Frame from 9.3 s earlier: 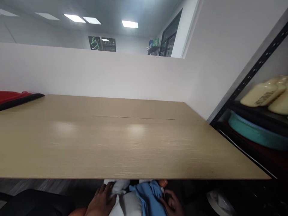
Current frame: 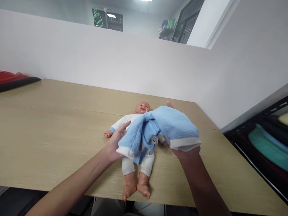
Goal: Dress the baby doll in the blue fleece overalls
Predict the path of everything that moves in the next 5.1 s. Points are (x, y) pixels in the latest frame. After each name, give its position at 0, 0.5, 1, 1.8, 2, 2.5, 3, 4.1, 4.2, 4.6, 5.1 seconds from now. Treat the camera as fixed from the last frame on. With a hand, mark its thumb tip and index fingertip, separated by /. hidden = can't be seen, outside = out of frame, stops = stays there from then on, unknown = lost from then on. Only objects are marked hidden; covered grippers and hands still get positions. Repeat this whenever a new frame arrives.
blue fleece overalls: (155, 131) (142, 145) (143, 154) (147, 134) (146, 141) (148, 150) (137, 158) (151, 167) (148, 163) (141, 163) (142, 174)

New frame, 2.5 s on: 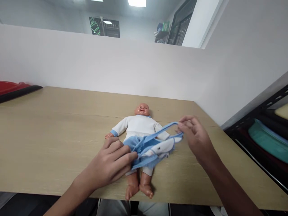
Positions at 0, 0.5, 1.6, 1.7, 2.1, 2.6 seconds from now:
blue fleece overalls: (148, 149) (138, 156) (151, 164) (148, 161) (142, 162) (143, 171)
left hand: (132, 159)/(138, 158) (131, 146)/(139, 145) (135, 143)/(137, 140) (138, 131)/(135, 138) (142, 166)/(145, 153) (126, 190)/(138, 173)
right hand: (175, 127)/(176, 126) (144, 171)/(142, 152) (159, 138)/(147, 139) (158, 127)/(149, 140) (149, 154)/(142, 140) (151, 176)/(139, 164)

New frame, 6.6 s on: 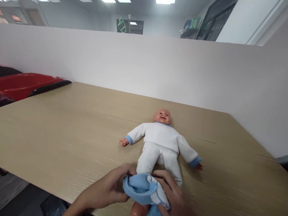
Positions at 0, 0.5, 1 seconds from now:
blue fleece overalls: (144, 191) (151, 180) (157, 199)
left hand: (126, 199)/(135, 184) (138, 177)/(141, 173) (135, 181)/(139, 172)
right hand: (157, 199)/(146, 181) (153, 188)/(151, 169) unknown

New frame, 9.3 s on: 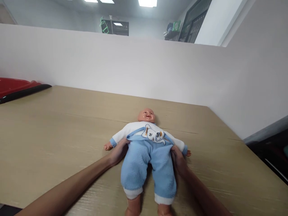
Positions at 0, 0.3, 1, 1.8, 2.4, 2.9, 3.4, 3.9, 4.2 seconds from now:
baby doll in white outfit: (149, 144) (148, 142) (146, 140) (142, 139) (142, 136) (143, 138) (142, 142) (141, 140) (140, 139)
blue fleece overalls: (149, 159) (149, 157) (144, 154) (141, 155) (137, 154) stops
left hand: (132, 140)/(137, 139) (131, 137)/(133, 135) (129, 132)/(129, 135) (125, 129)/(124, 129) (126, 132)/(127, 132) (127, 140)/(126, 141) (120, 122)/(120, 123) (127, 130)/(121, 130) (121, 138)/(123, 129)
right hand: (169, 146)/(167, 146) (169, 143)/(168, 145) (166, 141)/(162, 139) (134, 116)/(131, 115) (128, 120)/(122, 116) (134, 127)/(125, 125) (129, 128)/(124, 128) unknown

